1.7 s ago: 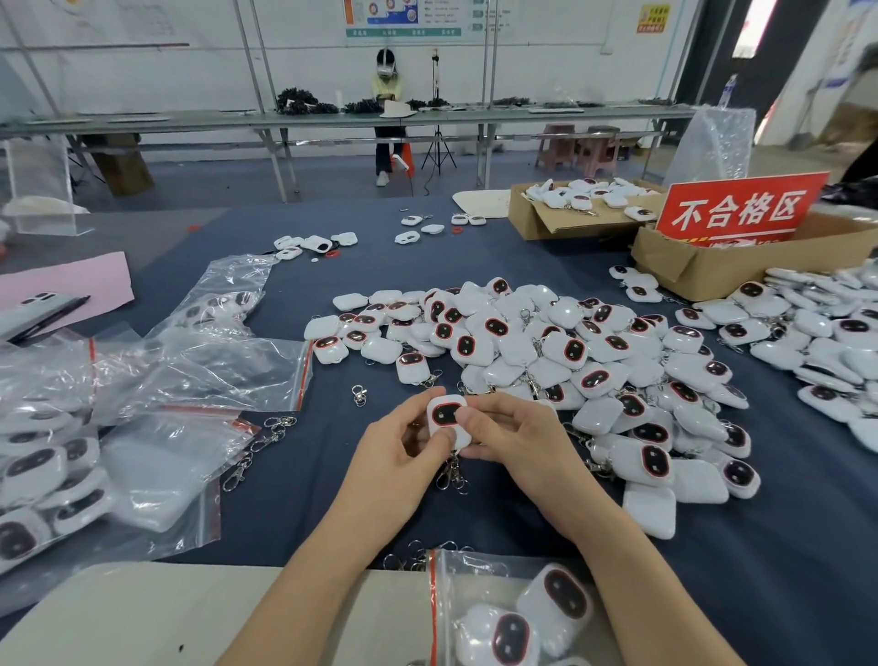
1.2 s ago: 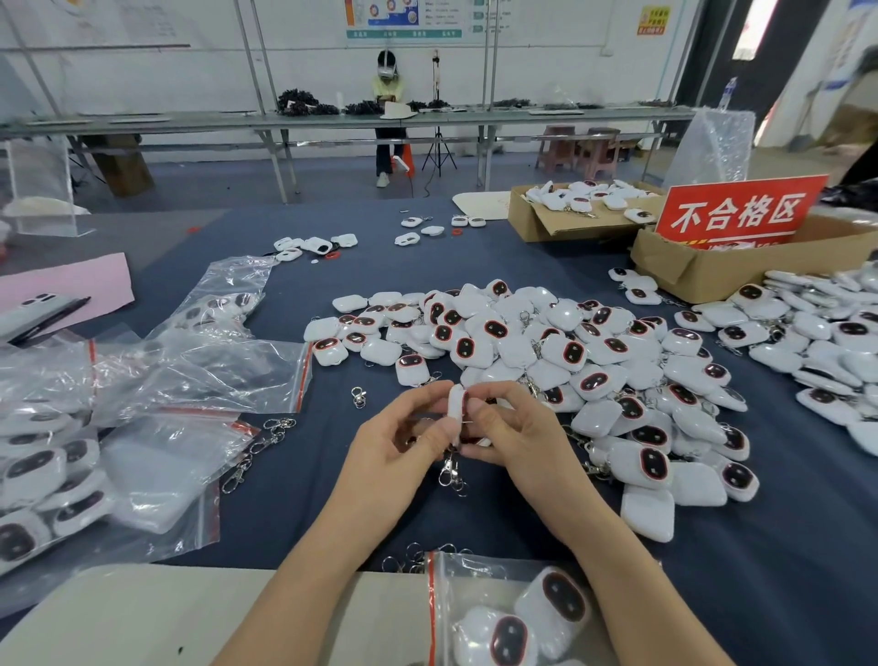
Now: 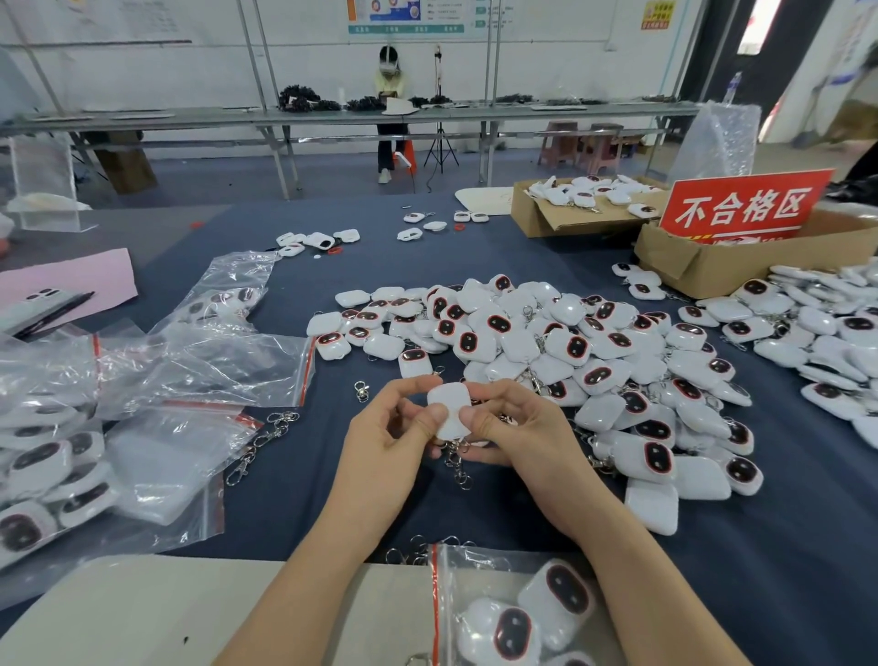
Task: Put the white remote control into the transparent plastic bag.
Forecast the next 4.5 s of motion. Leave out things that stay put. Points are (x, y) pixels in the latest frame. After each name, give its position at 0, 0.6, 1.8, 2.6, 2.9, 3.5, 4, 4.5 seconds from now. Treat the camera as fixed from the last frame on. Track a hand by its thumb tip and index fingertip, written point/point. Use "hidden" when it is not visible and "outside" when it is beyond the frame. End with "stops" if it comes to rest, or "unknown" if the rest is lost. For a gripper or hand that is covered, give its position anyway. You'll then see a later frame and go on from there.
white remote control with keychain: (449, 409) (457, 405) (393, 600) (475, 579) (496, 583) stops
white remote control with keychain: hidden hidden (550, 448) (550, 448) (550, 448) (550, 448) (529, 425) (501, 431)
transparent zip bag with red seal: (523, 608) (523, 608) (523, 608) (543, 610) (542, 618) (526, 641) stops
left hand: (439, 407)/(443, 385) (466, 417)/(464, 398) (367, 589)/(391, 559) (444, 605)/(454, 593) (427, 564)/(437, 600) (394, 468)/(415, 455) (447, 416)/(446, 405) (490, 442)/(486, 416)
right hand: (457, 412)/(456, 395) (467, 411)/(456, 398) (447, 514)/(427, 503) (462, 535)/(432, 515) (461, 514)/(429, 508) (502, 428)/(499, 386) (501, 417)/(503, 398) (503, 383)/(470, 389)

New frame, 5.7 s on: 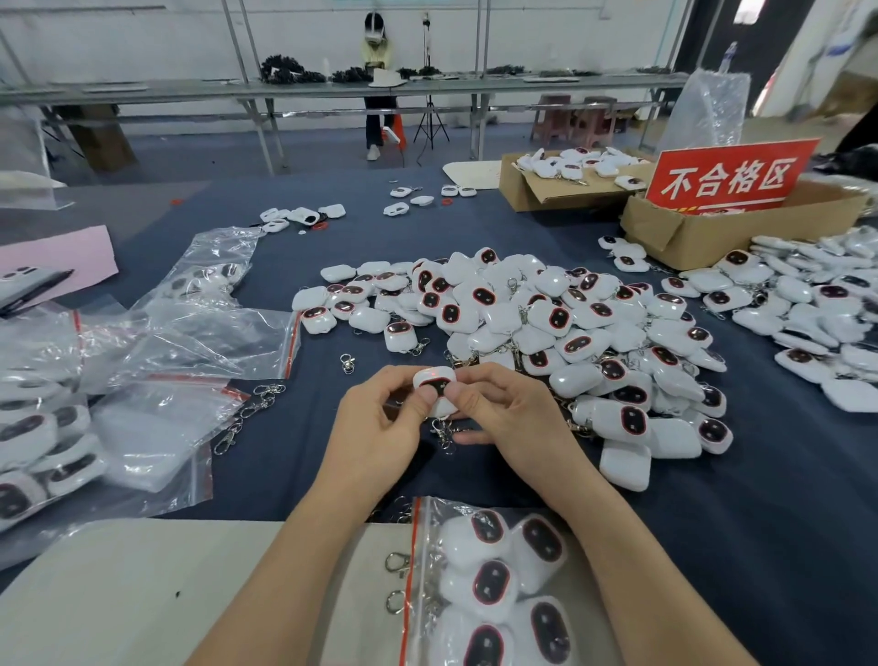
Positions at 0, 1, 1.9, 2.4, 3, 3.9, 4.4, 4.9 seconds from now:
white remote control with keychain: (435, 389) (442, 389) (441, 383) (449, 380) (454, 383) (454, 370) (457, 374) (452, 382)
left hand: (428, 391)/(442, 373) (447, 398)/(456, 363) (442, 386)/(437, 340) (447, 394)/(447, 354) (447, 389)/(453, 364) (451, 387)/(447, 358) (443, 389)/(442, 379) (432, 399)/(426, 395)
right hand: (445, 388)/(444, 381) (456, 381)/(450, 390) (455, 390)/(441, 350) (457, 399)/(454, 356) (460, 386)/(459, 366) (461, 384)/(461, 348) (458, 399)/(468, 363) (461, 400)/(469, 386)

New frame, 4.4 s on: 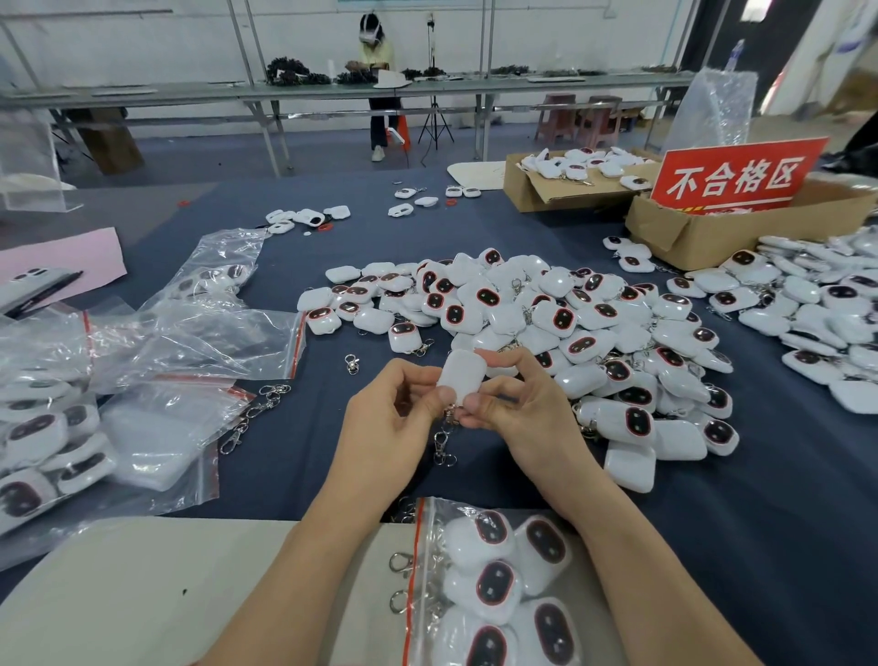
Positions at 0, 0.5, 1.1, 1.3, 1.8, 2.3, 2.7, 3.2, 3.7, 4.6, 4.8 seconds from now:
white remote control with keychain: (461, 375) (455, 383) (475, 386) (474, 385) (391, 364) (400, 570) (422, 585) (439, 586) (499, 589) (510, 571) (510, 571)
transparent zip bag with red seal: (508, 588) (508, 588) (508, 588) (508, 588) (508, 588) (527, 587) (539, 587) (540, 580) (539, 580) (517, 599) (517, 599)
left hand: (447, 390)/(446, 380) (436, 400)/(431, 396) (479, 421)/(473, 417) (475, 421)/(472, 418) (374, 380)/(381, 382) (389, 613)/(384, 570) (406, 643)/(397, 580) (420, 635)/(414, 568) (377, 607)/(413, 549) (454, 404)/(426, 363) (455, 402)/(429, 368)
right hand: (462, 400)/(472, 364) (465, 400)/(473, 387) (476, 398)/(463, 381) (472, 399)/(461, 383) (469, 388)/(460, 379) (410, 500)/(403, 485) (420, 482)/(420, 497) (426, 465)/(427, 475) (414, 477)/(415, 486) (484, 398)/(479, 379) (501, 392)/(481, 373)

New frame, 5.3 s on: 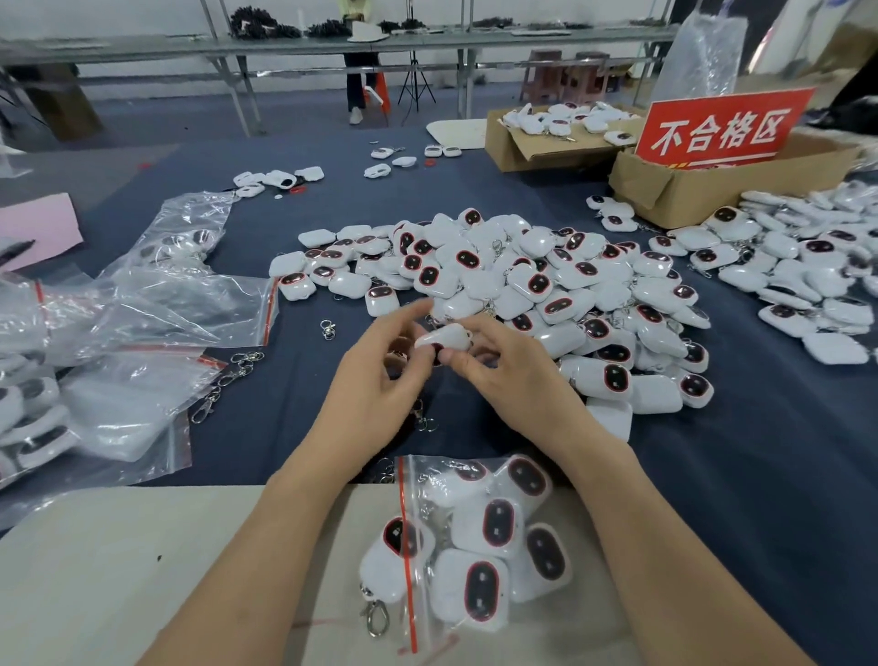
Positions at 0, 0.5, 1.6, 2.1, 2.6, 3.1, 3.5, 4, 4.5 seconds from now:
white remote control with keychain: (443, 341) (436, 327) (445, 345) (447, 342) (446, 342) (451, 343) (454, 333) (454, 324) (448, 333)
left hand: (428, 345)/(437, 305) (428, 325)/(442, 322) (433, 328)/(459, 324) (445, 340)/(461, 322) (448, 353)/(456, 323) (439, 356)/(450, 342) (458, 345)/(449, 341) (456, 346)/(448, 297) (447, 348)/(443, 306)
right hand: (443, 351)/(441, 334) (439, 342)/(460, 381) (453, 332)/(447, 336) (455, 331)/(451, 336) (458, 332)/(450, 332) (459, 347)/(456, 341) (464, 332)/(461, 327) (462, 331)/(455, 292) (456, 354)/(450, 314)

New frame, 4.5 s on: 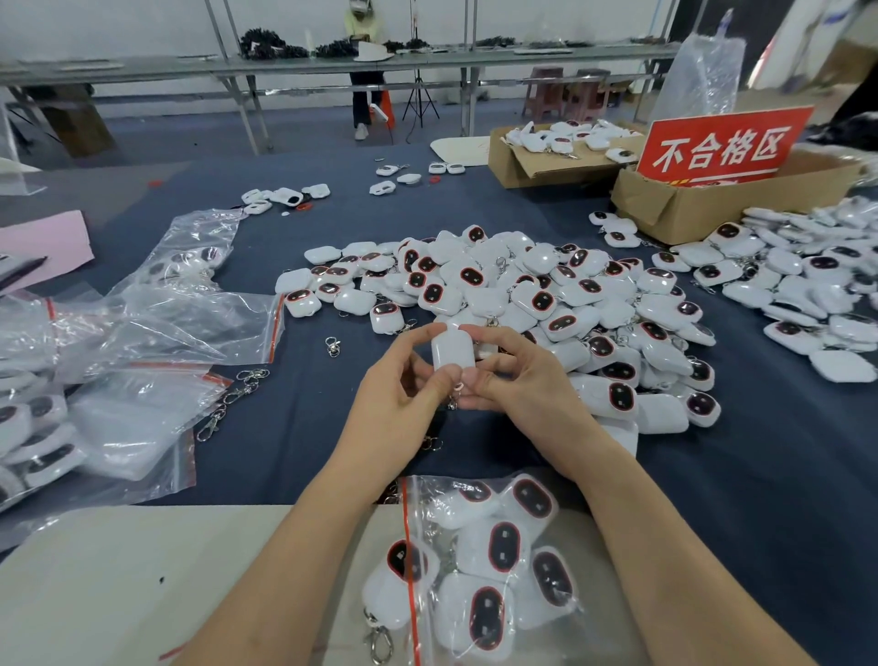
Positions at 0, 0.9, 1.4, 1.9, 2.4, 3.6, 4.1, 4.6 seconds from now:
white remote control with keychain: (453, 352) (454, 356) (450, 367) (441, 363) (441, 368) (396, 569) (415, 542) (443, 554)
transparent zip bag with red seal: (499, 571) (499, 571) (499, 571) (499, 571) (499, 571) (524, 550) (520, 542) (524, 543)
left hand: (452, 366)/(447, 324) (452, 357)/(453, 328) (444, 354)/(456, 336) (432, 346)/(444, 336) (426, 348)/(442, 342) (371, 613)/(410, 594) (380, 589)/(396, 548) (410, 616)/(415, 586)
right hand: (460, 372)/(455, 332) (456, 351)/(458, 337) (459, 344)/(470, 355) (448, 362)/(453, 350) (454, 365)/(461, 361) (433, 483)/(406, 510) (442, 449)/(391, 456) (434, 492)/(427, 490)

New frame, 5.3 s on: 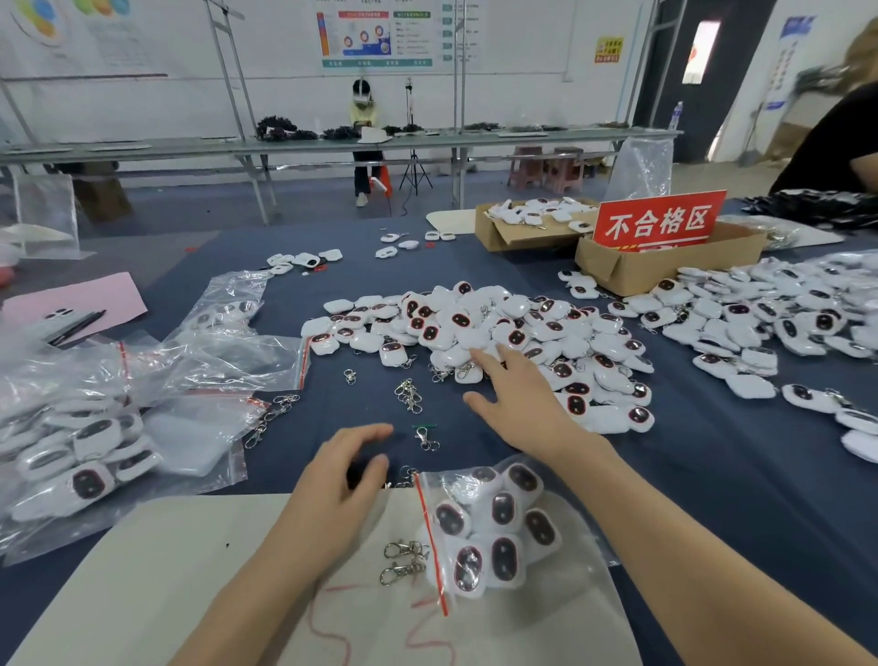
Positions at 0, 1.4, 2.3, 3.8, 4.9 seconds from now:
white remote control with keychain: hidden (437, 358) (441, 371) (447, 365) (445, 374)
left hand: (382, 460)/(397, 433) (429, 362)/(447, 369) (437, 365)/(448, 358) (448, 375)/(441, 343) (438, 376)/(445, 363)
right hand: (467, 392)/(473, 350) (442, 359)/(433, 356) (447, 363)/(437, 364) (457, 367)/(443, 347) (445, 377)/(446, 366)

